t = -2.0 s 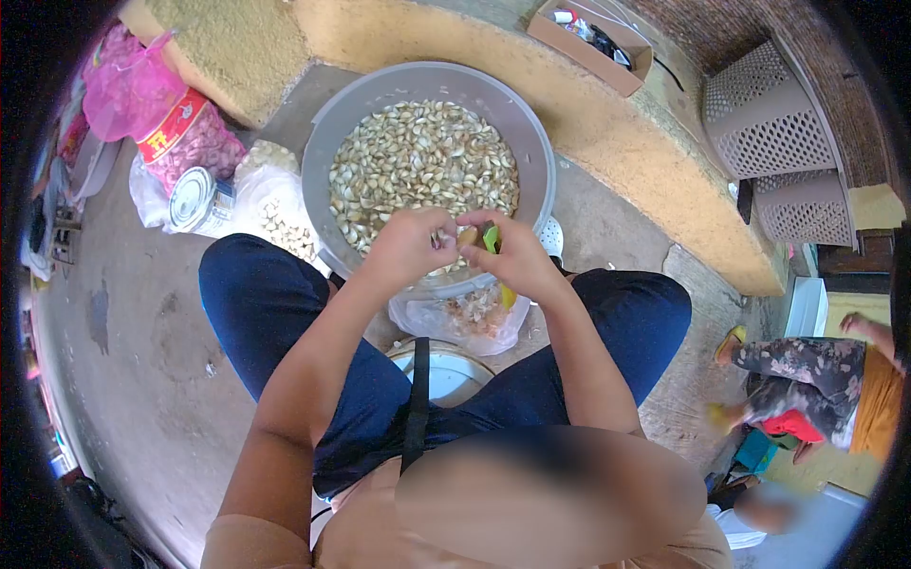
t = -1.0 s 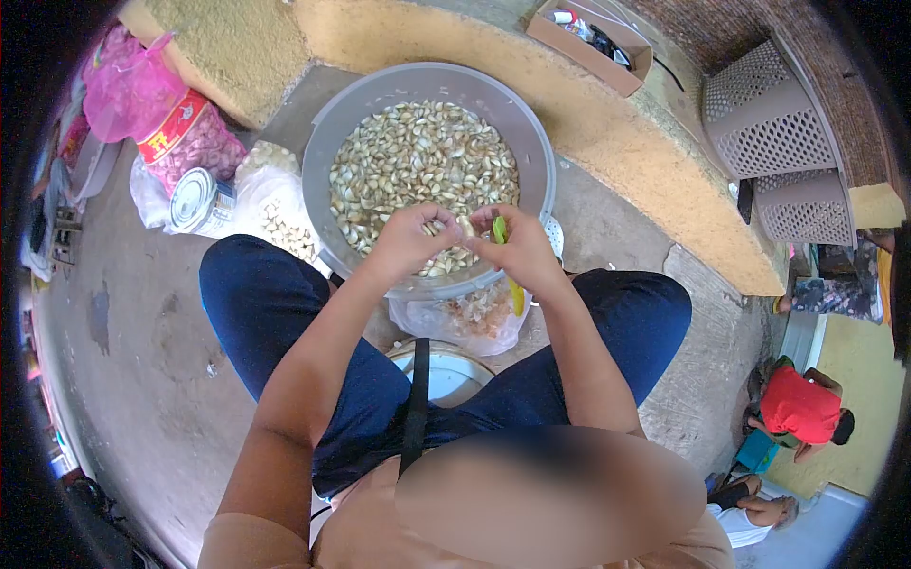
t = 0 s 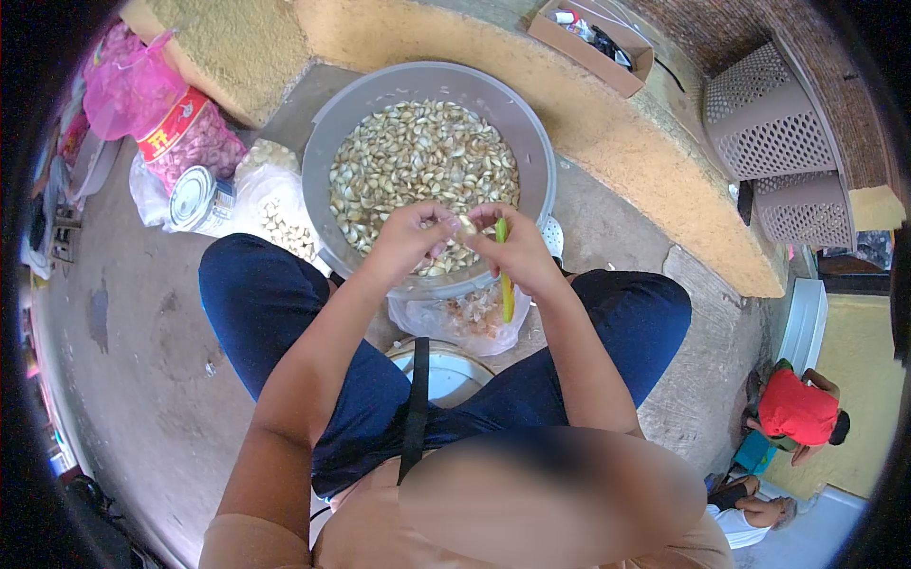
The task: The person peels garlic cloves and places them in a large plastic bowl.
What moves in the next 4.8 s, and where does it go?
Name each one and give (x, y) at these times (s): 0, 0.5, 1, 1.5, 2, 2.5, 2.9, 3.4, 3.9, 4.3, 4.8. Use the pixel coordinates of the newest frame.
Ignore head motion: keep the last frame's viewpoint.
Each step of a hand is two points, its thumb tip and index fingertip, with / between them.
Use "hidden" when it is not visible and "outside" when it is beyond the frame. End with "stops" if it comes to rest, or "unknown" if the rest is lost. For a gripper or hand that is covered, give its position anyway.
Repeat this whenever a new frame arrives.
green and yellow utility knife: (505, 267) (505, 264) (512, 258) (507, 255) (525, 263) (529, 266) (527, 265) (524, 264) (518, 268) (506, 248) (501, 248)
large garlic clove: (467, 226) (472, 226) (490, 208) (467, 223) (504, 206) (498, 216) (495, 215) (483, 216) (453, 209) (464, 223) (468, 224)
left hand: (454, 226)/(454, 229) (450, 225)/(452, 227) (455, 227)/(454, 229) (457, 230)/(452, 228) (488, 290)/(484, 284) (496, 324)/(483, 310) (495, 321)/(490, 315) (471, 218)/(481, 242) (441, 199)/(458, 226) (455, 209)/(461, 240) (457, 210)/(459, 241)
right hand: (467, 239)/(472, 222) (474, 227)/(474, 219) (493, 209)/(489, 201) (471, 232)/(477, 218) (514, 207)/(509, 198) (506, 217)/(507, 210) (503, 215)/(503, 211) (488, 221)/(490, 216) (482, 226)/(492, 229) (464, 240)/(484, 232) (463, 237)/(484, 233)

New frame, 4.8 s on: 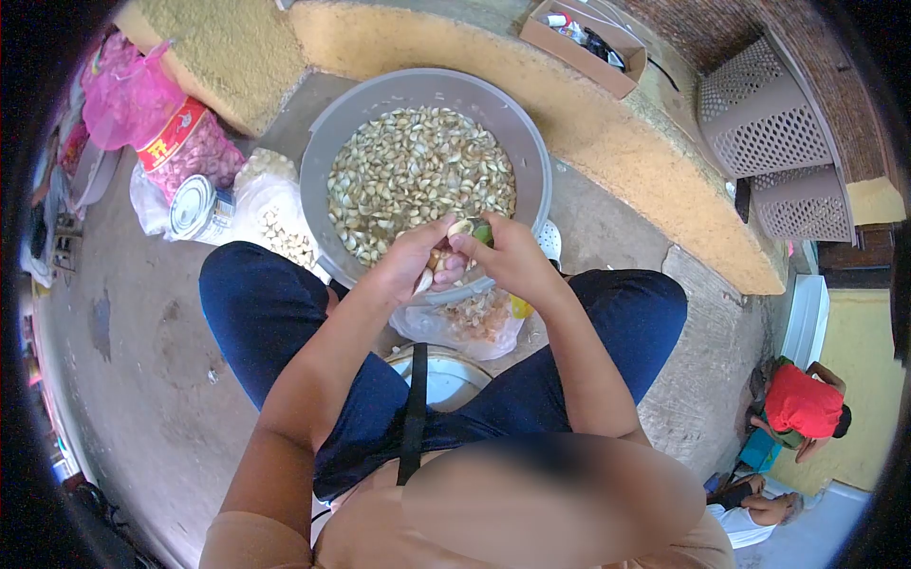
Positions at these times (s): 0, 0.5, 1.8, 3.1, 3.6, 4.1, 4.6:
large garlic clove: (460, 229) (462, 230) (440, 213) (464, 230) stops
left hand: (449, 215)/(451, 246) (453, 215)/(456, 248) (429, 201)/(432, 231) (454, 220)/(459, 249) (455, 222)/(459, 252) (460, 220)/(470, 248) (460, 225)/(463, 249)
right hand: (455, 242)/(477, 238) (455, 242)/(475, 245) (479, 285)/(497, 288) (457, 244)/(488, 248) (458, 243)/(476, 251) stops

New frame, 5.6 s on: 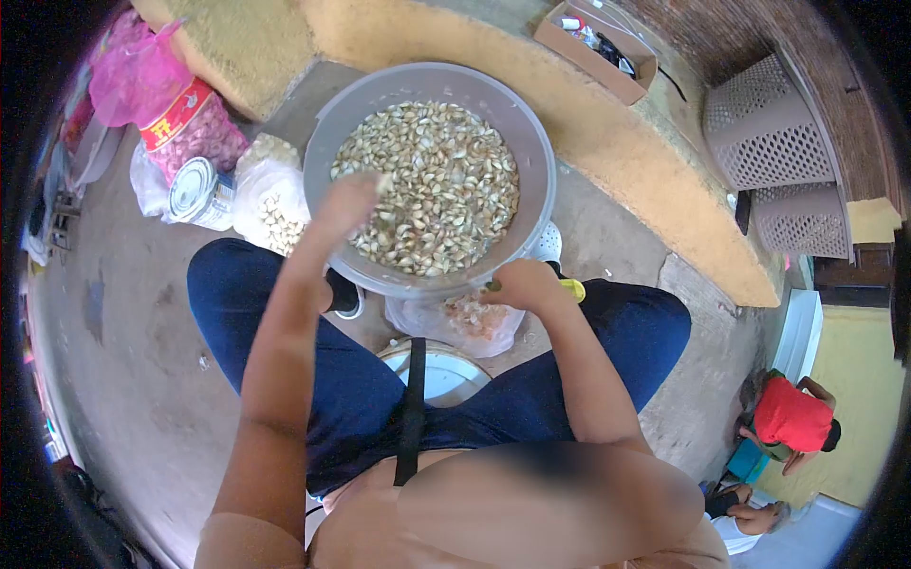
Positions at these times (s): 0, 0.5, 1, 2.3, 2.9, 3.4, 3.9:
green and yellow utility knife: (530, 287) (522, 300) (482, 235) (499, 234) (513, 252) (510, 232) (519, 247)
left hand: (373, 176)/(379, 187) (249, 191)/(237, 198) (390, 168)/(417, 192) (471, 240)/(469, 233) (471, 232)/(471, 245) (475, 227)/(475, 219) (472, 228)/(474, 233)
right hand: (486, 301)/(507, 289) (486, 314)/(502, 301) (464, 245)/(476, 238) (483, 236)/(493, 226) (483, 240)/(490, 245) (486, 234)/(501, 224) (496, 224)/(495, 224)

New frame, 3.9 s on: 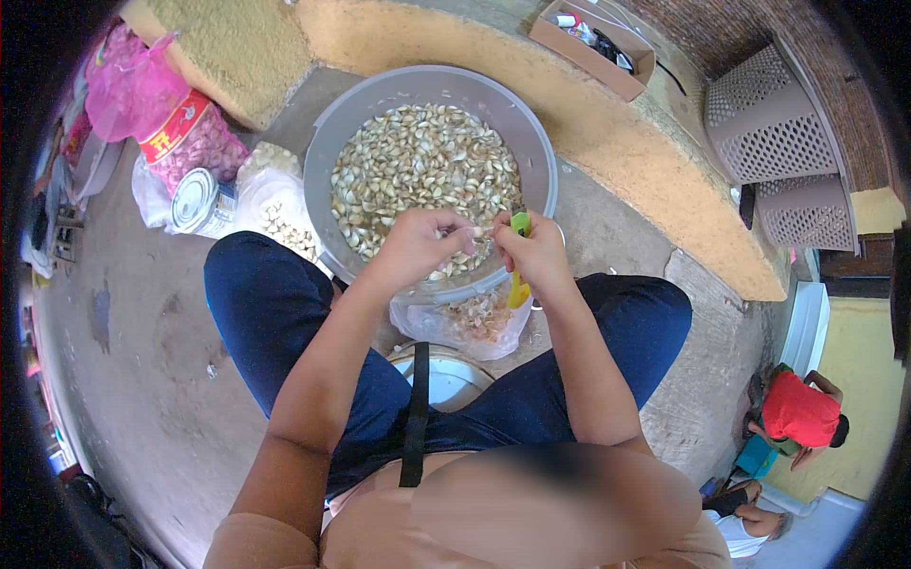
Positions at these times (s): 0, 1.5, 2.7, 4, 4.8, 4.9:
left hand: (469, 236)/(471, 240) (475, 231)/(473, 233) (458, 218)/(466, 220) (469, 252)/(463, 243) (458, 248)/(454, 239) (459, 250)/(452, 240)
right hand: (493, 230)/(493, 230) (491, 224)/(491, 226) (479, 232)/(484, 226) (481, 241)/(484, 235) (470, 247)/(473, 240) (472, 247)/(472, 241)

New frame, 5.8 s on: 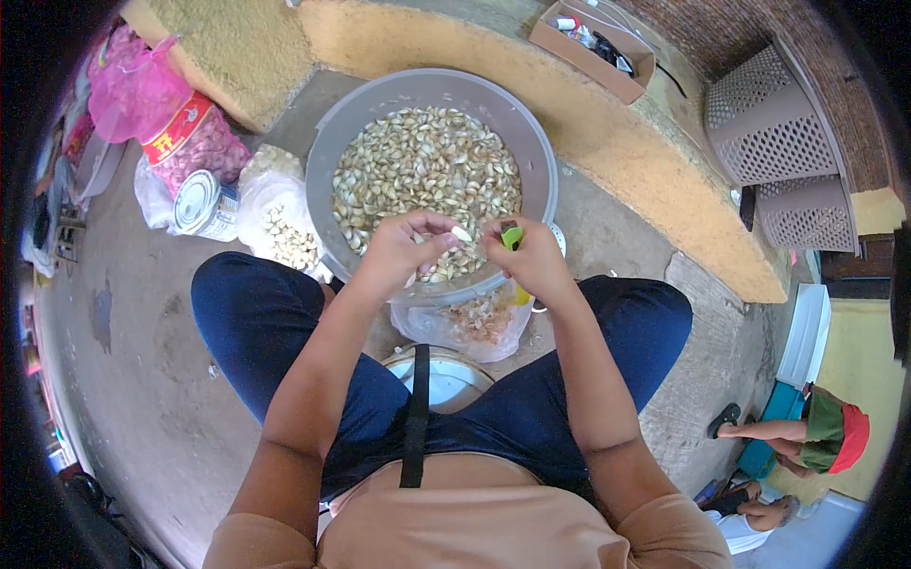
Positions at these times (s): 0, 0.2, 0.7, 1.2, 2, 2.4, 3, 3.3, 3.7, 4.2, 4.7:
green and yellow utility knife: (515, 250) (501, 259) (496, 290) (494, 294) (456, 267) (504, 245) (508, 257) (499, 234) (491, 253) (508, 230) (490, 253)
pinkish garlic clove: hidden hidden hidden hidden (422, 251) (453, 227) (471, 237) (470, 231) (466, 226) (473, 217) (477, 237)
left hand: (455, 239)/(455, 230) (440, 229)/(443, 219) (249, 202)/(243, 200) (251, 198)/(248, 207) (414, 207)/(427, 219) (446, 210)/(451, 233) (471, 231)/(471, 258) (471, 227)/(473, 249) (468, 220)/(476, 246) (467, 218)/(464, 225) (476, 239)/(460, 241)
right hand: (485, 247)/(489, 244) (496, 272)/(505, 266) (506, 307)/(510, 298) (506, 314)/(512, 309) (429, 269)/(438, 247) (465, 233)/(472, 225) (482, 233)/(486, 234) (479, 229)/(491, 227) (470, 238)/(487, 235) (479, 228)/(484, 220) (482, 255)/(489, 243)

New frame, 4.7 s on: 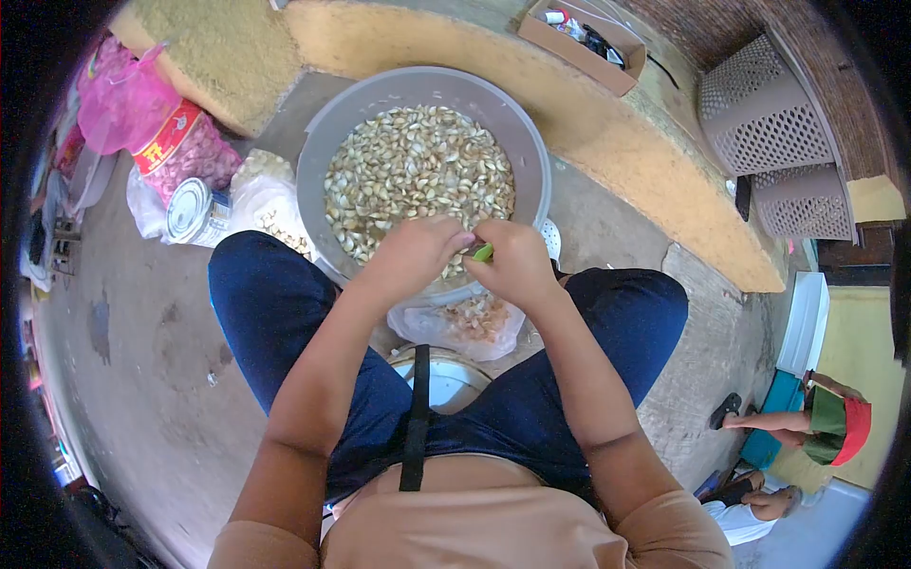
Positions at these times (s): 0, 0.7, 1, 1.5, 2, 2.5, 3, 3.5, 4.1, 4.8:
green and yellow utility knife: (483, 253) (492, 278) (506, 266) (499, 258) (490, 232) (483, 238) (502, 233) (507, 235) (505, 237) (505, 249)
pinkish garlic clove: (468, 238) (466, 228) (462, 220) (467, 231) (465, 224) (465, 225) (473, 214) (475, 218) (435, 192) (463, 208)
left hand: (467, 239)/(452, 242) (466, 220)/(455, 239) (454, 207)/(455, 236) (460, 217)/(465, 243) (461, 216)/(470, 235) (466, 219)/(471, 237) (467, 209)/(474, 220) (470, 213)/(476, 221) (428, 182)/(444, 191) (463, 217)/(461, 200)
right hand: (474, 255)/(481, 243) (474, 227)/(473, 238) (474, 228)/(476, 238) (464, 233)/(465, 251) (465, 225)/(479, 247) (459, 236)/(482, 242) (472, 230)/(483, 205) (488, 227)/(491, 214) (484, 231)/(489, 219) (501, 296)/(507, 291)

